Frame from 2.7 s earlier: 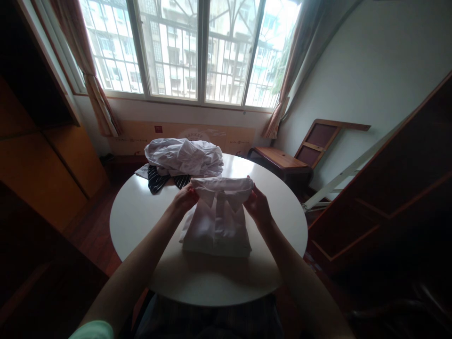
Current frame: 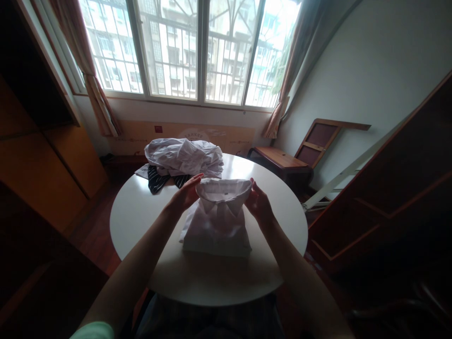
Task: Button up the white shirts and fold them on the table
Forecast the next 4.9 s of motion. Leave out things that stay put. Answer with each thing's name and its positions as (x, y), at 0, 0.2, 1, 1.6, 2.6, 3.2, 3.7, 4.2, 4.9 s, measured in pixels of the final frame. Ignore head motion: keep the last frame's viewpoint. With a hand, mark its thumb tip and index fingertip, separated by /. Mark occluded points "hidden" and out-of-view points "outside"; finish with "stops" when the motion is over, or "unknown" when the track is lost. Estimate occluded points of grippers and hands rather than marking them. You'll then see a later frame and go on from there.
left hand: (201, 179)/(205, 175) (206, 187)/(205, 175) (198, 191)/(203, 189) (201, 174)/(210, 184) (204, 191)/(199, 197) (201, 186)/(198, 189) (198, 188)/(193, 189) (193, 231)/(189, 239) (193, 235)/(198, 234)
right hand: (252, 181)/(250, 181) (253, 181)/(252, 182) (248, 195)/(245, 194) (245, 179)/(237, 189) (235, 192)/(234, 195) unknown

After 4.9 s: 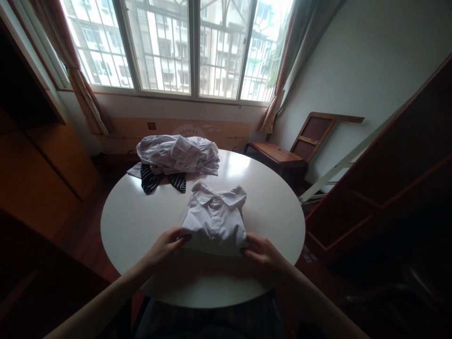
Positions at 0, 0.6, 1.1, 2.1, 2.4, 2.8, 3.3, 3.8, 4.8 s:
folded white collared shirt: (215, 219) (219, 213) (220, 214) (217, 216) (219, 216) (219, 214) (220, 214) (220, 213) (223, 208)
left hand: (189, 236)/(194, 234) (213, 241)/(216, 216) (204, 243)/(212, 219) (194, 190)/(192, 195) (195, 190)/(193, 195) (197, 193)/(192, 195) (222, 221)/(219, 202) (224, 232)/(218, 204) (189, 227)/(203, 208)
right hand: (241, 254)/(232, 244) (254, 214)/(256, 205) (248, 221)/(252, 226) (216, 207)/(212, 198) (218, 206)/(214, 198) (222, 205)/(219, 195) (235, 197)/(228, 191) (224, 194)/(222, 191) (259, 219)/(262, 221)

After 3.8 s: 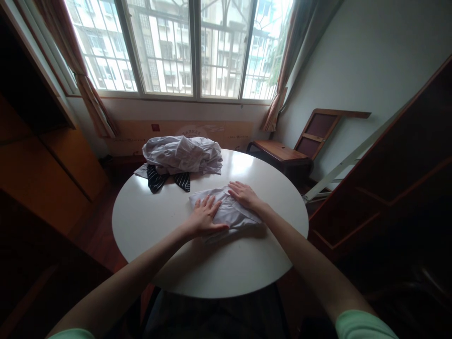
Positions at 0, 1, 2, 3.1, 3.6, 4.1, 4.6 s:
folded white collared shirt: (224, 211) (227, 205) (228, 205) (247, 210) (248, 185) (257, 170) (260, 165)
left hand: (228, 228)/(222, 203) (194, 224)/(207, 206) (208, 229)/(213, 210) (239, 235)/(235, 206) (225, 192)/(227, 185) (205, 193)/(208, 189) (205, 194)/(208, 188)
right hand: (228, 193)/(225, 190) (261, 216)/(265, 218) (245, 186)/(245, 185) (242, 192)/(244, 185) (236, 201)/(235, 192) (248, 183)/(246, 178) (254, 171)/(253, 172)

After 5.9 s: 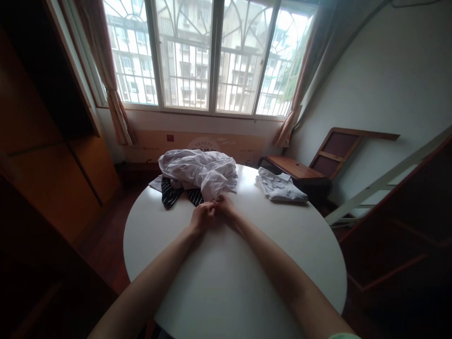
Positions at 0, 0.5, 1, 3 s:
crumpled white shirt: (210, 174) (221, 179) (222, 181) (255, 195)
left hand: (213, 209)/(216, 214) (227, 209)/(224, 201) (228, 214)/(221, 200) (274, 258)/(279, 255)
right hand: (212, 202)/(214, 203) (225, 251)/(236, 254) (221, 253)/(238, 259) (274, 207)/(268, 199)

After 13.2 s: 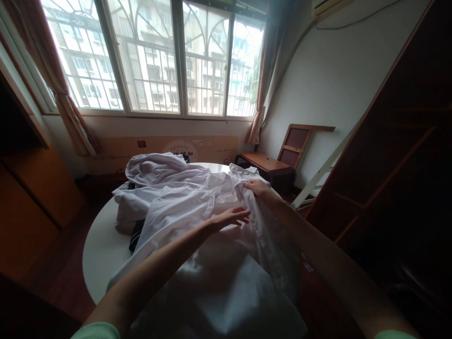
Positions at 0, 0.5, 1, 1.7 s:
crumpled white shirt: (215, 240) (218, 236) (215, 246) (214, 249)
left hand: (251, 213)/(254, 214) (288, 258)/(278, 256) (206, 211)/(199, 211) (162, 286)/(157, 274)

